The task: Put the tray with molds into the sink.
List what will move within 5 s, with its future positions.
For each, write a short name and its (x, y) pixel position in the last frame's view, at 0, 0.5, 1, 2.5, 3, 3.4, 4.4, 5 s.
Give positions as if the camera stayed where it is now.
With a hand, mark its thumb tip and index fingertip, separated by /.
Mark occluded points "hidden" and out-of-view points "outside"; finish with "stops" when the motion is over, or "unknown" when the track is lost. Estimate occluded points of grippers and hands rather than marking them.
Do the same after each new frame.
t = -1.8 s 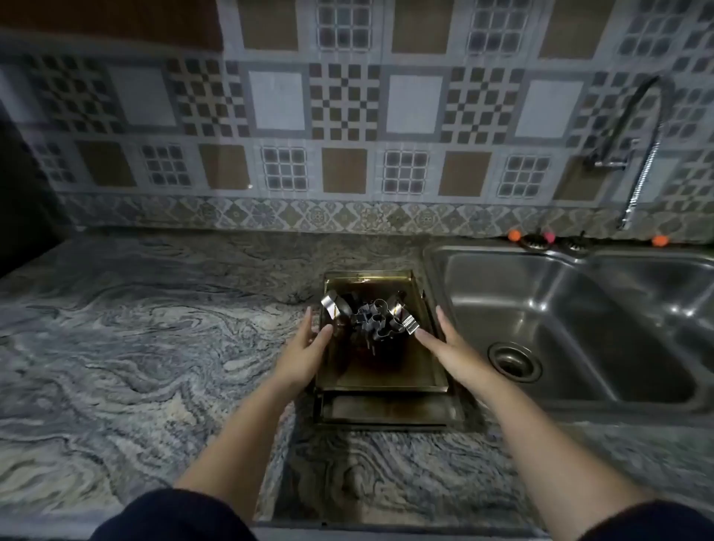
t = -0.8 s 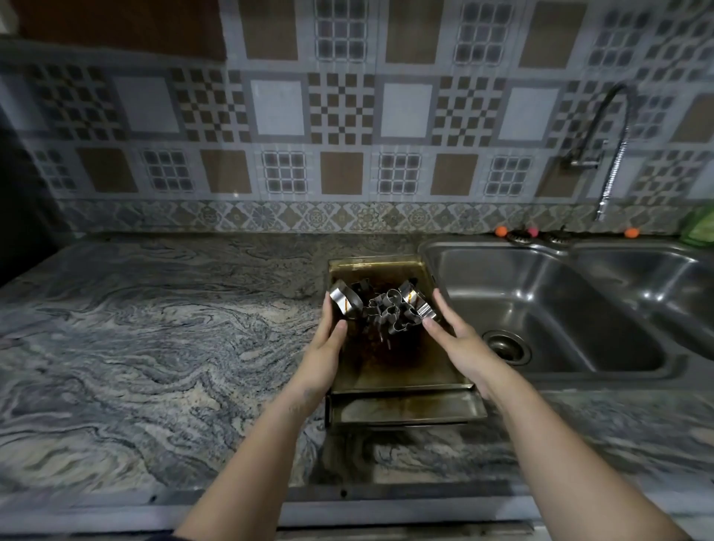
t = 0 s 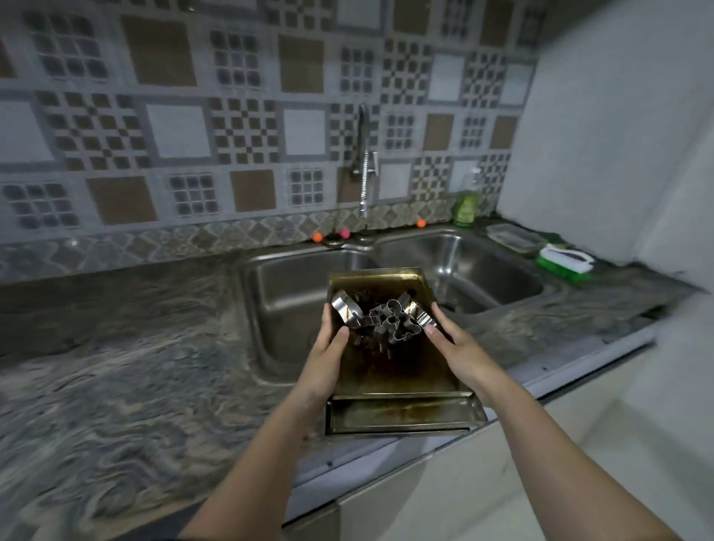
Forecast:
burnt golden baking tray: (390, 355) (504, 297) (487, 248) (482, 287) (476, 284) (476, 284) (476, 284) (468, 284)
stained silver baking tray: (402, 414) (528, 328) (502, 263) (506, 299) (499, 296) stops
bunch of metal molds: (386, 318) (484, 279) (474, 243) (460, 289) (454, 290) (452, 286) (438, 304) (429, 298)
left hand: (347, 322)/(328, 295) (456, 280)/(436, 264) (454, 245)/(438, 236) (466, 303)/(430, 291) (452, 296)/(444, 278) (451, 289)/(444, 275) (439, 288)/(426, 287) (451, 293)/(436, 297)
right hand: (427, 320)/(433, 297) (514, 280)/(514, 266) (499, 243)/(498, 235) (475, 297)/(474, 278) (462, 300)/(452, 283) (457, 292)/(451, 283) (444, 270)/(439, 274) (471, 291)/(478, 281)

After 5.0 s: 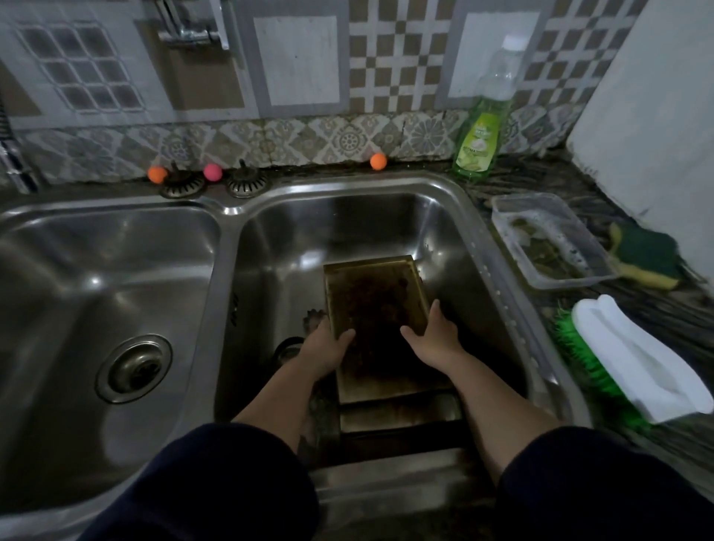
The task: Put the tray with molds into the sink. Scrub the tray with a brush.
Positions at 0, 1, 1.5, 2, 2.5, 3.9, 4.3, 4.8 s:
burnt golden baking tray: (379, 326) (401, 295) (430, 296) (458, 272) (468, 264) (363, 230) (283, 196) (259, 228)
white brush with green bristles: (630, 359) (630, 359) (589, 340) (556, 227) (527, 214) (362, 213) (292, 258) (343, 150)
left hand: (353, 328)/(338, 319) (355, 276)/(332, 241) (368, 270)/(344, 232) (375, 259)/(353, 208) (377, 263)/(358, 220) (310, 230)/(291, 182) (243, 223)/(218, 177) (261, 226)/(230, 172)
right hand: (403, 326)/(437, 299) (523, 290)/(538, 256) (588, 371)/(629, 306) (573, 205)/(579, 181) (529, 220)/(552, 179) (353, 238)/(380, 167) (280, 298)/(283, 215) (330, 119)/(354, 77)

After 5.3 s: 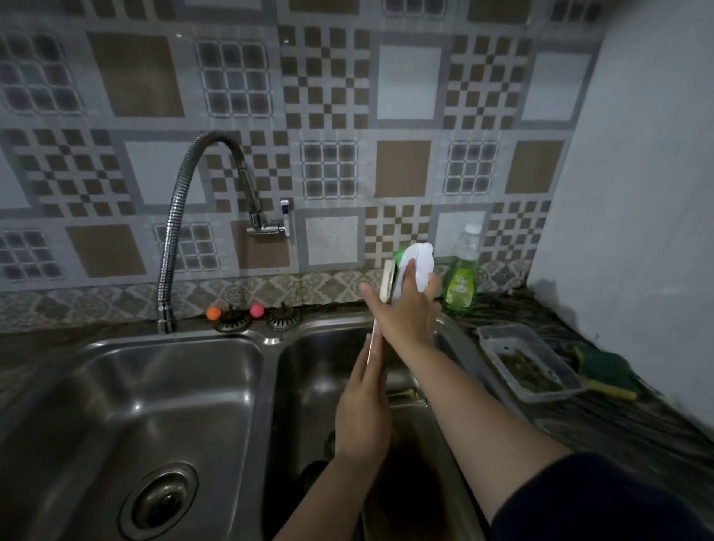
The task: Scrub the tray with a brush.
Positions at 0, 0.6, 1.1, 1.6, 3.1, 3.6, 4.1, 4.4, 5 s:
burnt golden baking tray: (379, 329) (397, 351) (394, 356) (398, 346) (322, 429) (315, 401) (171, 446) (153, 431) (161, 448)
white brush with green bristles: (415, 270) (441, 262) (476, 277) (406, 295) (374, 439) (377, 333) (248, 429) (238, 432) (255, 400)
left hand: (380, 370)/(380, 323) (358, 345)/(331, 328) (363, 358)/(334, 331) (371, 340)/(341, 313) (287, 429)/(253, 392) (304, 506)/(283, 432) (92, 471)/(78, 423) (83, 460)/(48, 404) (115, 473)/(81, 427)
right hand: (365, 283)/(412, 256) (430, 279)/(432, 273) (470, 272)/(474, 257) (403, 317)/(411, 257) (352, 439)/(363, 366) (310, 323)/(358, 275) (236, 341)/(227, 369) (215, 341)/(220, 367) (233, 402)/(265, 341)

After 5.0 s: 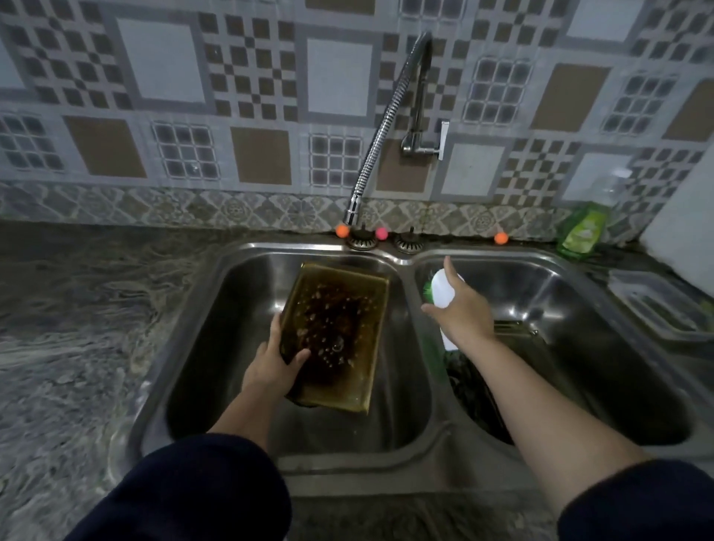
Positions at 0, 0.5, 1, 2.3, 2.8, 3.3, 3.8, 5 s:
burnt golden baking tray: (335, 337) (331, 362) stops
stained silver baking tray: (530, 363) (530, 363) (530, 363) (530, 363) (558, 383) (584, 375) (607, 343) (568, 295)
white brush with green bristles: (443, 303) (424, 320) (451, 322) (661, 286) (647, 304) (655, 296) (563, 298) (564, 253)
left hand: (309, 349)/(273, 310) (316, 392)/(280, 345) (331, 353)/(307, 329) (500, 374)/(477, 357) (503, 380)/(490, 346) (523, 354)/(513, 319) (530, 311)/(520, 278) (495, 281)/(487, 239)
right hand: (423, 302)/(451, 254) (411, 315)/(427, 267) (435, 312)/(451, 266) (643, 265)/(656, 238) (635, 293)/(641, 265) (643, 280)/(653, 249) (556, 289)/(558, 246) (557, 236)/(580, 197)

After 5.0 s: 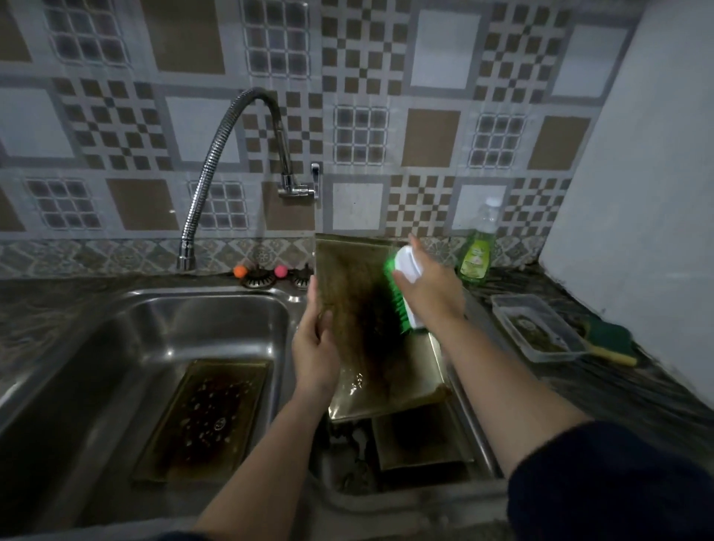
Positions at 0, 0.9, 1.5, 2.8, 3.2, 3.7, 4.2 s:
stained silver baking tray: (374, 329) (413, 310) (414, 354) (341, 296) (324, 330) (334, 337) (354, 313)
white brush with green bristles: (406, 284) (452, 256) (440, 248) (351, 321) (352, 298) (389, 317) (423, 355)
left hand: (328, 317)/(315, 276) (417, 335)/(398, 291) (373, 323)/(356, 297) (307, 289)/(279, 264) (288, 301)/(262, 273) (313, 310)/(284, 272) (361, 294)/(342, 283)
right hand: (395, 268)/(415, 230) (409, 251)/(440, 217) (433, 259)/(439, 227) (338, 320)/(350, 270) (340, 280)/(357, 241) (352, 282)/(372, 268) (365, 396)/(386, 322)

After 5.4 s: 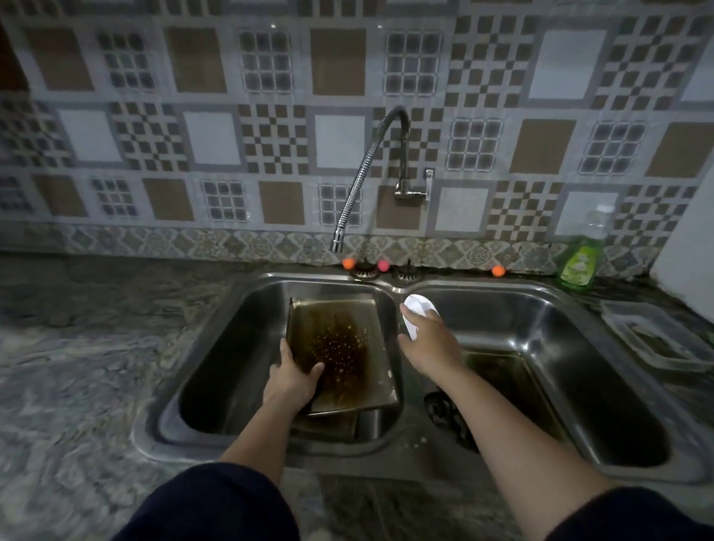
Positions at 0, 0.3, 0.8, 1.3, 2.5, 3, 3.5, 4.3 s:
stained silver baking tray: (340, 354) (315, 371) (310, 383) stops
dark golden baking tray: (508, 390) (508, 390) (508, 390) (508, 390) (510, 405) (518, 384) (546, 356) (533, 314)
white brush with green bristles: (418, 318) (400, 329) (391, 334) (398, 326) (556, 355) (637, 302) (654, 330) (523, 315)
left hand: (322, 362)/(282, 333) (304, 383)/(269, 350) (301, 401)/(265, 368) (335, 352)/(319, 320) (482, 400)/(464, 379) (484, 374)/(477, 343) (502, 347)/(488, 321) (493, 320)/(478, 295)
right hand: (400, 332)/(399, 301) (388, 331)/(388, 298) (380, 334)/(381, 302) (390, 318)/(389, 293) (544, 348)/(536, 319) (617, 291)/(612, 264) (630, 315)/(625, 297) (513, 322)/(501, 299)

